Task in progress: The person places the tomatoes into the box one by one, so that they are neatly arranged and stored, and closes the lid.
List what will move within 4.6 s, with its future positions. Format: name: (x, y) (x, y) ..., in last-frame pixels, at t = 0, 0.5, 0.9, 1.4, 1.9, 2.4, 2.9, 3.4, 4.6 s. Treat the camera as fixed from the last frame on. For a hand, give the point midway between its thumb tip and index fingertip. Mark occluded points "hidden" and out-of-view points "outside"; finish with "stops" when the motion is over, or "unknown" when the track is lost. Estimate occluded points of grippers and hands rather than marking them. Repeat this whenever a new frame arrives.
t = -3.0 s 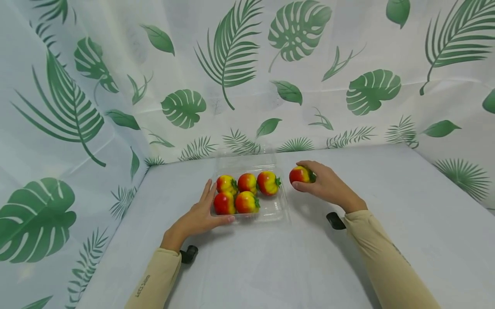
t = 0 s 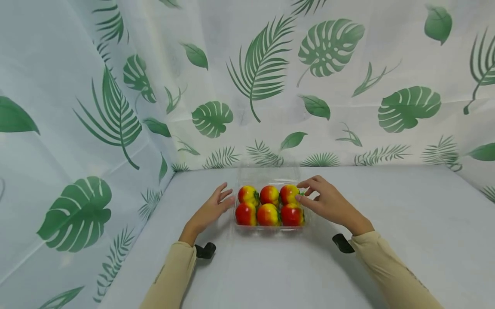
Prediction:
clear plastic box's hinged lid: (269, 171) (269, 171) (269, 171) (270, 171) (270, 166) (269, 154) (272, 170) (274, 189) (272, 207)
right hand: (305, 194) (313, 176) (309, 183) (309, 183) (310, 183) (310, 183) (311, 183) (313, 179) (316, 187)

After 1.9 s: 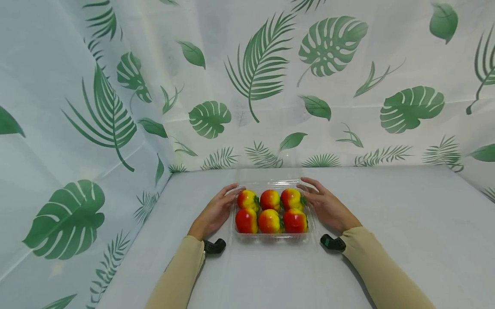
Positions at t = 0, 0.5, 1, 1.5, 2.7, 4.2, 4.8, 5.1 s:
clear plastic box's hinged lid: (269, 168) (269, 156) (271, 172) (274, 192) (272, 210) stops
left hand: (245, 189) (244, 186) (242, 189) (242, 192) (238, 192) (244, 228) stops
right hand: (310, 185) (310, 185) (311, 185) (314, 181) (316, 189) (315, 189) (324, 213) (323, 226)

